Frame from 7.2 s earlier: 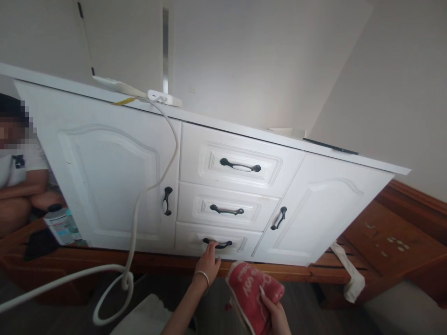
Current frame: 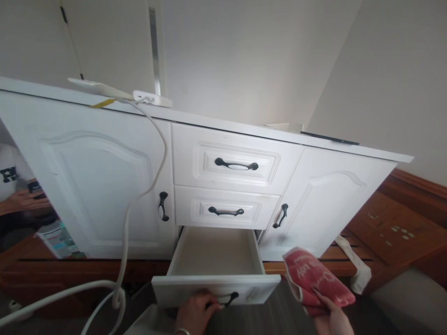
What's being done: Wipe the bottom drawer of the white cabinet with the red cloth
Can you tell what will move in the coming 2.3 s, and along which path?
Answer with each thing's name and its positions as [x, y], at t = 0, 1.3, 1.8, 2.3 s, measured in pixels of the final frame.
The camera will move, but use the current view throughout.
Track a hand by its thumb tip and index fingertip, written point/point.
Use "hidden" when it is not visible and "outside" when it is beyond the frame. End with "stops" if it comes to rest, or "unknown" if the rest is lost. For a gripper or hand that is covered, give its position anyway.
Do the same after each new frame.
red cloth: [316, 281] [182, 241] [225, 258] [241, 243]
white drawer with black handle: [217, 288] [218, 245] stops
right hand: [314, 289]/[318, 290] [178, 254]/[178, 245] [224, 271]/[219, 256] [241, 249]/[241, 247]

